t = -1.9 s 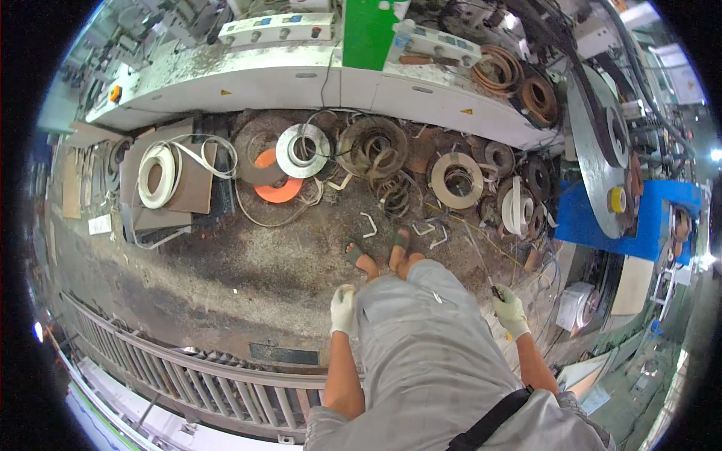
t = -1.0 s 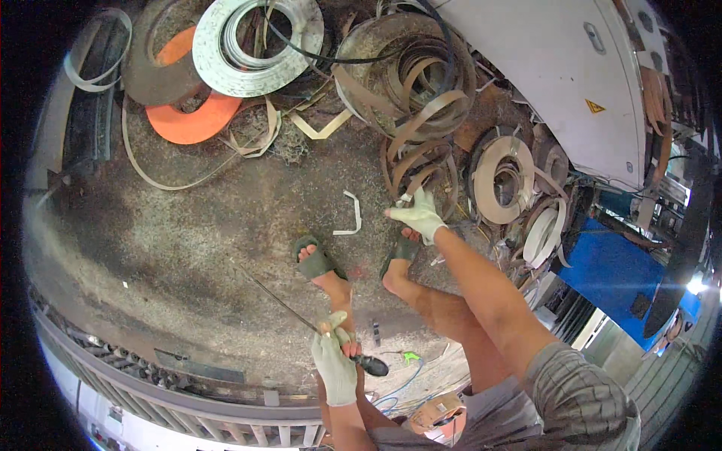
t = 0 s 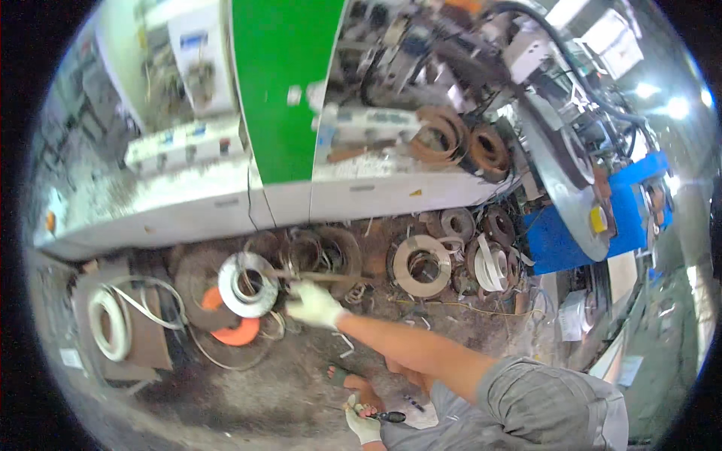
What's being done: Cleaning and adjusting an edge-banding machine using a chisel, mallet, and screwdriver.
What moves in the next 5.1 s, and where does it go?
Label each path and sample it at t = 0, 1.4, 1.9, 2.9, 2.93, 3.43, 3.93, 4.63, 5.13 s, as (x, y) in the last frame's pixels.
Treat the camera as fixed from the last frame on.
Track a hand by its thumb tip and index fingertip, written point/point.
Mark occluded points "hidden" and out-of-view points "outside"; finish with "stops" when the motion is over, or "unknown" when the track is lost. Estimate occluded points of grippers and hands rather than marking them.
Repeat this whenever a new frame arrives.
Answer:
long screwdriver with black handle: (372, 415) (493, 199) (573, 190) (705, 159) (704, 154) (680, 110) hidden hidden hidden
left hand: (339, 405)/(352, 399) (479, 190)/(467, 168) (347, 7)/outside outside (352, 2)/outside (351, 4)/outside (352, 10)/outside (314, 28)/(308, 15) (320, 27)/(306, 15)
right hand: (294, 304)/(298, 293) (508, 261)/(496, 247) (574, 184)/(564, 182) unknown

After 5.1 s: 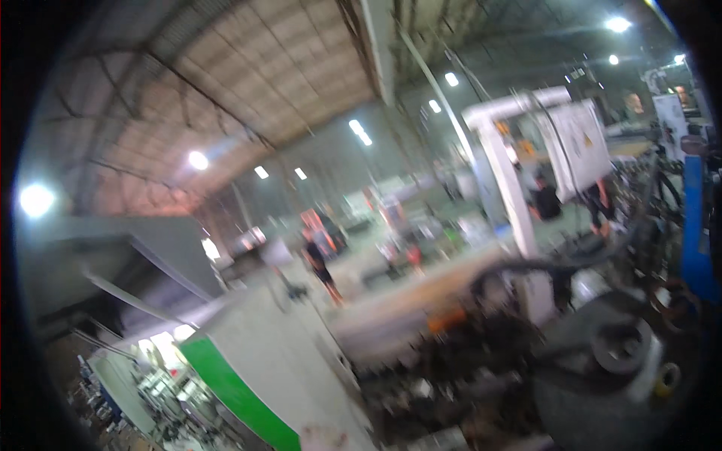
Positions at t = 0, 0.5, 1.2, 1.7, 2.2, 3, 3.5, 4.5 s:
long screwdriver with black handle: hidden outside (521, 448) (499, 409) (508, 403) (489, 410) (490, 389) (485, 374)
left hand: (343, 436)/(333, 431) (339, 422)/(332, 417) (337, 425)/(333, 417) (317, 445)/(316, 435) outside/(355, 450) outside/(355, 449) outside/(345, 449) outside/(351, 450)
right hand: outside outside outside (504, 438)/(511, 417) (512, 424)/(514, 410) (502, 414)/(497, 406) (500, 398)/(497, 388) (493, 381)/(487, 372)

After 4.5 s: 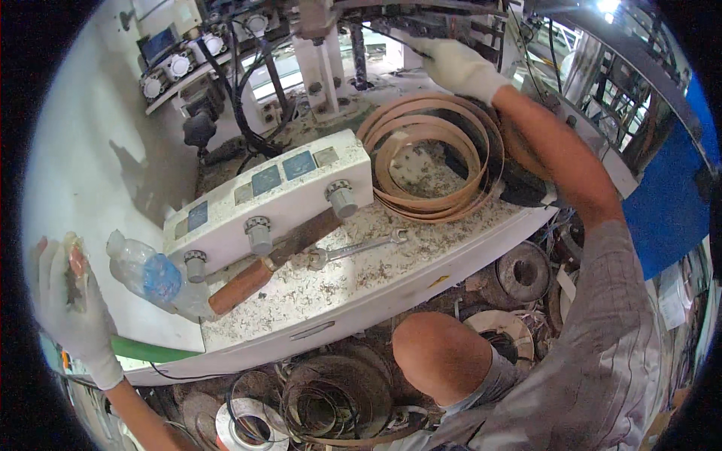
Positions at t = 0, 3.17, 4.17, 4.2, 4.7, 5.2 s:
long screwdriver with black handle: (406, 42) hidden (492, 361) (490, 365) (430, 419) (509, 59)
left hand: (71, 261)/(61, 240) (91, 287)/(81, 254) (160, 372)/(134, 321) (183, 396)/(159, 335) outside/(236, 450) outside
right hand: (426, 60)/(410, 39) (462, 347)/(461, 336) (522, 376)/(503, 355) (519, 377)/(498, 358) (497, 404)/(464, 400) (555, 126)/(540, 78)

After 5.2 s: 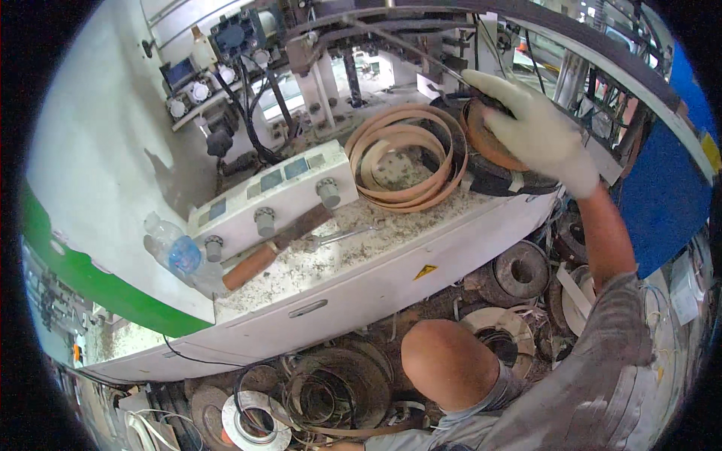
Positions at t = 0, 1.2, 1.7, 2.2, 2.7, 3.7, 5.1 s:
long screwdriver with black handle: (440, 65) (376, 22) (377, 26) (372, 21) (377, 23) (392, 22) (399, 25)
left hand: outside (136, 247)/(125, 221) (140, 252)/(127, 225) (136, 252)/(125, 226) (141, 252)/(128, 225) (138, 245)/(127, 224) (143, 249)/(131, 232)
right hand: (490, 114)/(472, 75) (397, 34)/(396, 32) (396, 36)/(395, 34) (386, 32)/(393, 32) (394, 35)/(391, 31) (410, 38)/(414, 33) (412, 33)/(405, 20)

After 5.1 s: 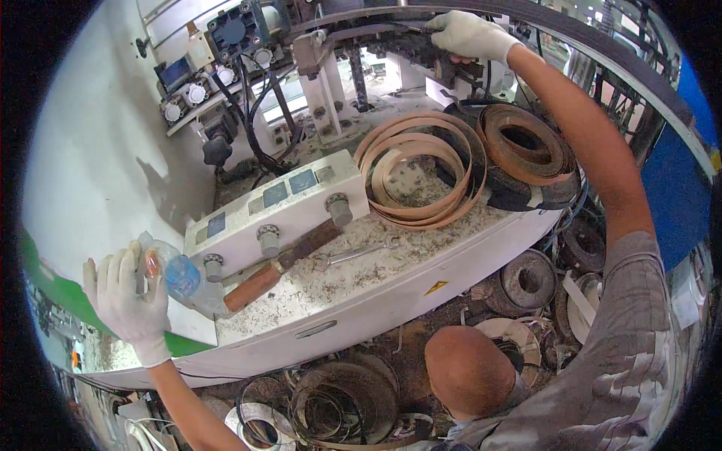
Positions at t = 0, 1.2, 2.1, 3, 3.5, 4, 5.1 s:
long screwdriver with black handle: (420, 29) (409, 21) (393, 29) (391, 24) (394, 31) (398, 26) (392, 34)
right hand: (434, 39)/(426, 25) (424, 25)/(438, 30) (413, 52)/(424, 52) (399, 38)/(411, 29) (407, 48)/(414, 41) (418, 42)/(424, 39) (403, 33)/(404, 50)

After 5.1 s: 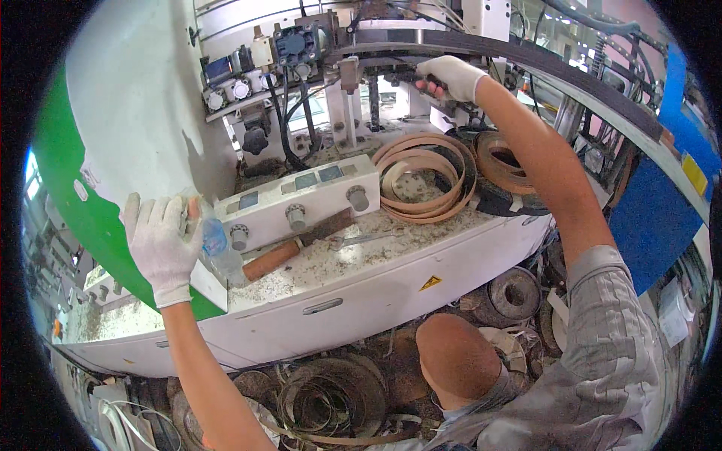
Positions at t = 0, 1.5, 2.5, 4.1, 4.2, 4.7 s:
long screwdriver with black handle: (410, 68) (450, 81) (452, 86) (714, 239) (714, 235) (713, 228)
left hand: (194, 205)/(184, 203) (189, 211)/(180, 206) (196, 243)/(181, 219) (462, 376)/(458, 371) (500, 389)/(493, 381) (559, 160)/(536, 195)
right hand: (418, 67)/(417, 81) (496, 109)/(482, 92) (499, 130)/(464, 145) (711, 245)/(709, 252) (710, 242)/(708, 250) (713, 240)/(710, 245)

